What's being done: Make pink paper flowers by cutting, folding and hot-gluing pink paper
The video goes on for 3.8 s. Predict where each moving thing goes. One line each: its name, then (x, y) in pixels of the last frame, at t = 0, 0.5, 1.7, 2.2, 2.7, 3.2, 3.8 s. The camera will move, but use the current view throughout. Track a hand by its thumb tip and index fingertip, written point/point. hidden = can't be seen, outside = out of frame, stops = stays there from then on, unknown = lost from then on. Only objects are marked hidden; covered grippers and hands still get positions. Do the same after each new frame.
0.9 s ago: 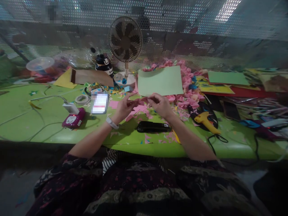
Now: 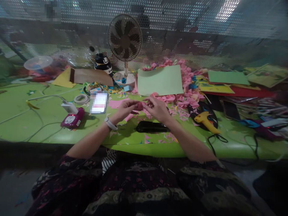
folded pink paper flower: (140, 106) (142, 106) (140, 104) (140, 104) (141, 107) (135, 106) (133, 110)
left hand: (140, 105)/(142, 104) (142, 107)/(142, 106) (140, 104)/(139, 105) (140, 105)/(140, 105) (140, 109)/(138, 109) (137, 105)/(134, 106) (138, 111)/(134, 111)
right hand: (142, 105)/(143, 101) (142, 106)/(141, 102) (142, 104)/(146, 106) (141, 105)/(146, 106) (142, 109)/(146, 110) (165, 99)/(168, 100) (148, 129)/(147, 123)

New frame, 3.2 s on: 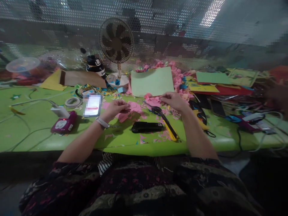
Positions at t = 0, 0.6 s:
left hand: (131, 106)/(128, 107) (133, 112)/(128, 112)
right hand: (158, 99)/(160, 100) (143, 129)/(142, 124)

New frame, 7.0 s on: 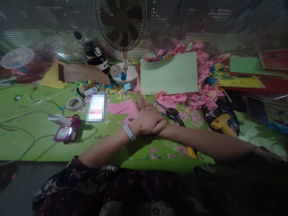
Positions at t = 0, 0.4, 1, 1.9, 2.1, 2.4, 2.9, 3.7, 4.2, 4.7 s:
folded pink paper flower: hidden (146, 114) (142, 115) (148, 113) (147, 113) (148, 114) (149, 119) (148, 117) (147, 118) (148, 113)

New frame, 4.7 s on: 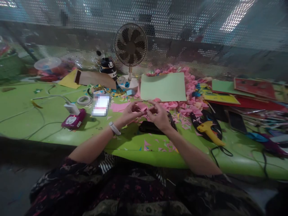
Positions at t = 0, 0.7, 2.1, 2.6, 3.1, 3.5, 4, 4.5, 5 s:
left hand: (145, 112)/(143, 102) (142, 113)/(146, 100) (143, 110)/(144, 107) (142, 110)/(143, 107) (142, 108)/(143, 105) (143, 111)/(144, 108) (145, 112)/(145, 109) (144, 112)/(145, 107) (143, 110)/(146, 106)
right hand: (146, 110)/(146, 102) (148, 109)/(146, 103) (146, 110)/(146, 107) (147, 110)/(146, 107) (148, 111)/(143, 109) (147, 109)/(148, 109) (147, 109)/(150, 108) (149, 107)/(149, 106) (145, 112)/(146, 105)

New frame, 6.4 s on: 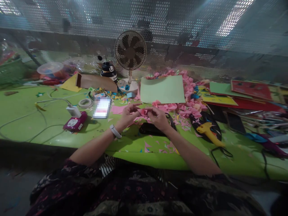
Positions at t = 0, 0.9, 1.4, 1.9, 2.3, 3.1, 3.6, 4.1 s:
left hand: (142, 112)/(143, 107) (142, 110)/(142, 107) (140, 111)/(143, 107) (141, 114)/(143, 112) (143, 114)/(143, 115) (143, 117)/(146, 118) (139, 123)/(145, 106) (142, 114)/(147, 107)
right hand: (147, 112)/(144, 110) (151, 108)/(149, 105) (148, 112)/(144, 109) (147, 114)/(145, 113) (146, 115)/(145, 114) (147, 114)/(144, 116) (142, 125)/(136, 108) (148, 113)/(143, 112)

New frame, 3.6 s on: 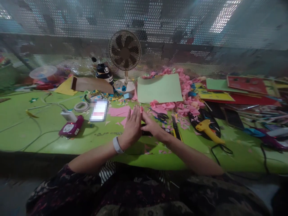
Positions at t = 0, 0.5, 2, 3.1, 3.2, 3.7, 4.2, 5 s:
left hand: (137, 124)/(142, 107) (140, 116)/(144, 108) (142, 113)/(140, 112) (138, 109)/(133, 107) (140, 111)/(136, 108) (139, 112)/(139, 112) (140, 113)/(141, 113) (140, 112)/(136, 108)
right hand: (140, 127)/(133, 110) (146, 114)/(141, 113) (145, 114)/(145, 110) (147, 111)/(145, 113) (146, 111)/(145, 113) (145, 111)/(145, 111) stops

